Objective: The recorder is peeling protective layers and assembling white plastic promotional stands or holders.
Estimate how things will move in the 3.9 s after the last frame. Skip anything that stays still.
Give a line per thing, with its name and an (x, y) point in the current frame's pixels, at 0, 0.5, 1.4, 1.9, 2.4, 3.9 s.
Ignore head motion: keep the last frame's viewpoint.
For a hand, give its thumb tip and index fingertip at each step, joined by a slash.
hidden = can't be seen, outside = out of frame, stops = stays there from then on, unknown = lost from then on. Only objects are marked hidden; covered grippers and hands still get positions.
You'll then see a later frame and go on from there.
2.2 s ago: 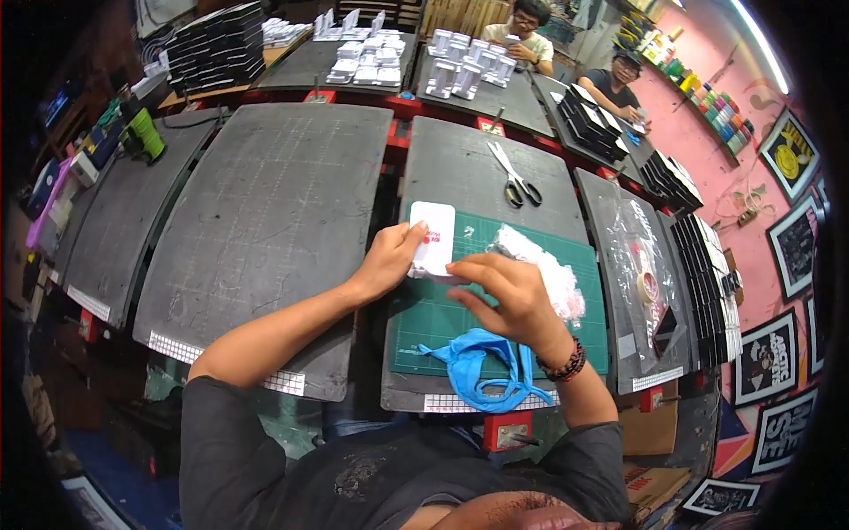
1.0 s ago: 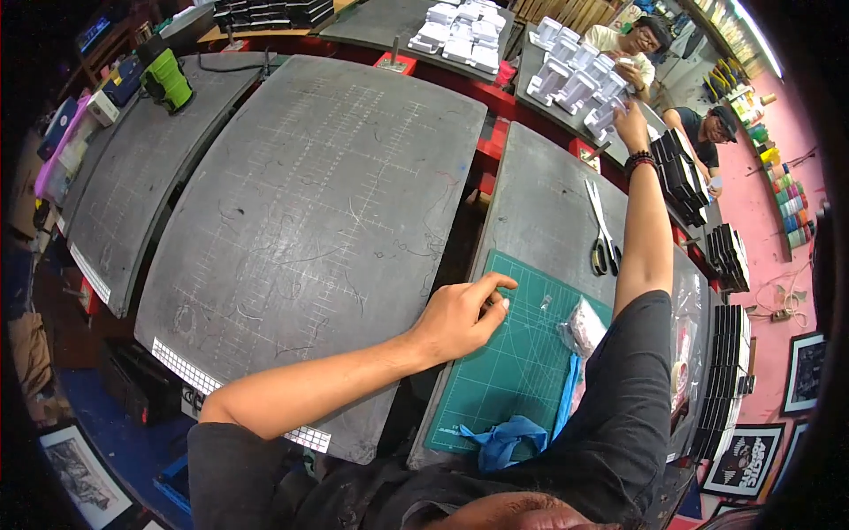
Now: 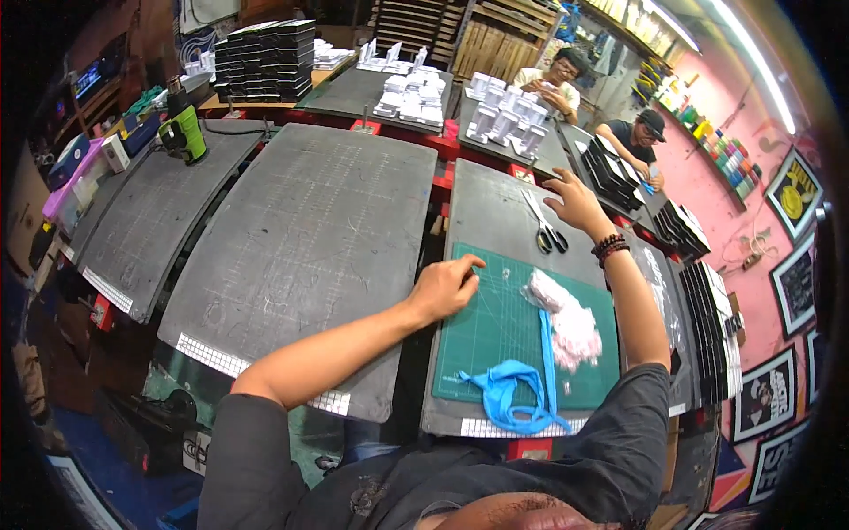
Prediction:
left hand: (477, 278)/(479, 264) (476, 287)/(481, 275) (480, 444)/(468, 442) (461, 422)/(458, 418) (464, 431)/(460, 424) unknown
right hand: (549, 201)/(548, 185) (604, 348)/(607, 334) (493, 418)/(506, 407) (489, 404)/(496, 398) (492, 415)/(501, 408) (504, 419)/(510, 411)

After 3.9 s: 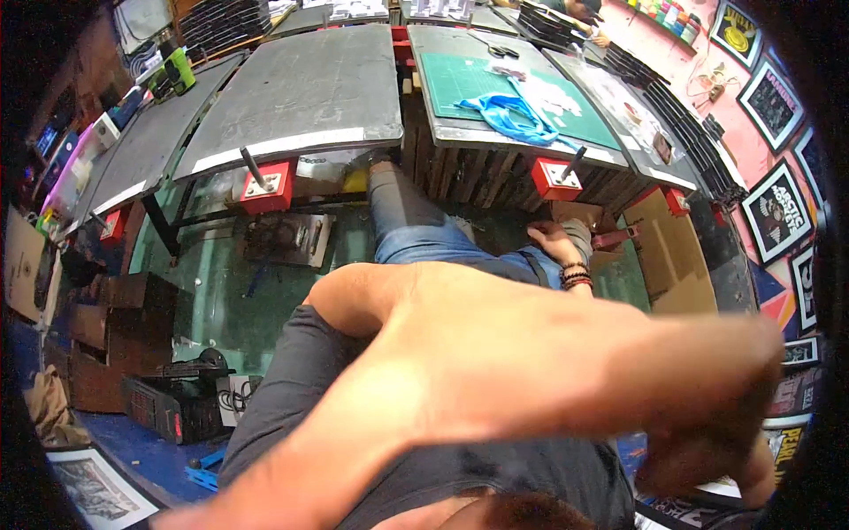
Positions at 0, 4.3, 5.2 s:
left hand: outside (416, 47)/(411, 43) (420, 61)/(413, 56)
right hand: (528, 230)/(532, 227) (549, 78)/(551, 74) (553, 74)/(557, 66)

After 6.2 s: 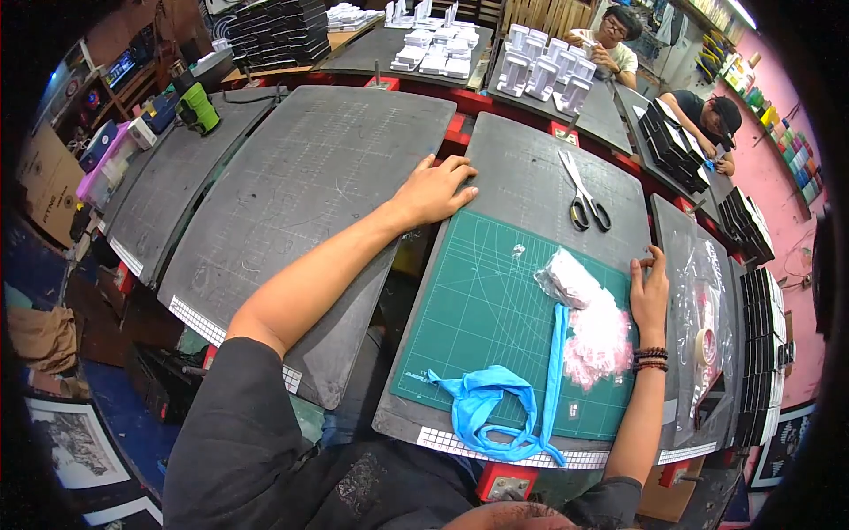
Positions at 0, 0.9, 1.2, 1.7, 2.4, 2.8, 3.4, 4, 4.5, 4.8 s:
left hand: (474, 192)/(471, 173) (470, 192)/(468, 172) (465, 191)/(464, 172) (490, 178)/(500, 161) outside unknown
right hand: (638, 260)/(645, 252) (634, 262)/(643, 249) (628, 264)/(633, 264) stops

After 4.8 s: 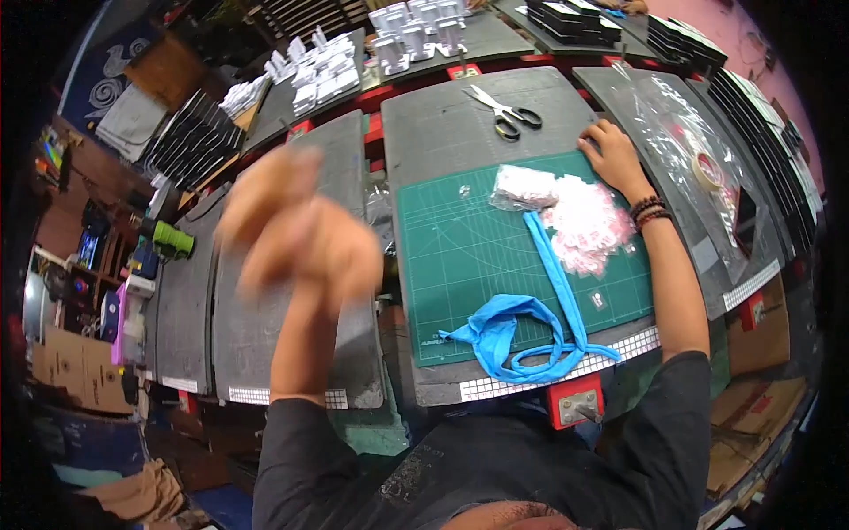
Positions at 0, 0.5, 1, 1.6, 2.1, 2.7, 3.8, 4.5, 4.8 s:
white folding plastic phone stand: (345, 77) (345, 77) (348, 80) (353, 84) (362, 88) (476, 163) (474, 192) (481, 196) (477, 189)
left hand: (347, 281)/(291, 228) (357, 106)/(355, 110) (361, 93)/(351, 76) (349, 95)/(353, 84) (346, 90)/(347, 68) (449, 152)/(453, 128) (477, 194)/(448, 153) (473, 198)/(452, 156) (457, 184)/(455, 159)
right hand: (582, 142)/(586, 139) (586, 143)/(591, 140) (591, 144)/(596, 142) (589, 145)/(594, 142) (584, 139)/(588, 133) (485, 174)/(468, 142) (489, 236)/(476, 171) (503, 233)/(480, 175) (508, 204)/(486, 168)

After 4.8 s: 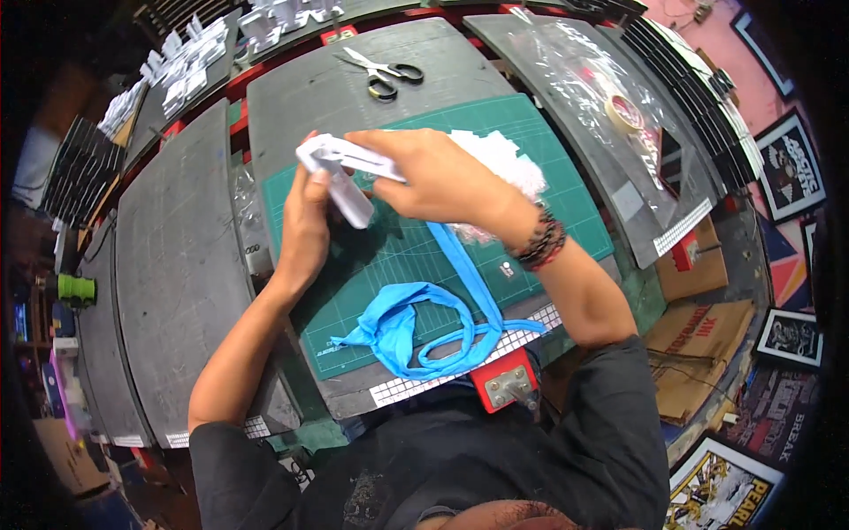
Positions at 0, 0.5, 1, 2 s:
white folding plastic phone stand: (342, 167) (340, 179) (356, 187) (377, 172)
left hand: (319, 166)/(321, 134) (289, 154)/(350, 146) (311, 156)/(383, 161) (334, 166)/(400, 178)
right hand: (385, 176)/(354, 139) (366, 178)/(343, 142) (367, 163)/(357, 136) (383, 126)/(389, 120)

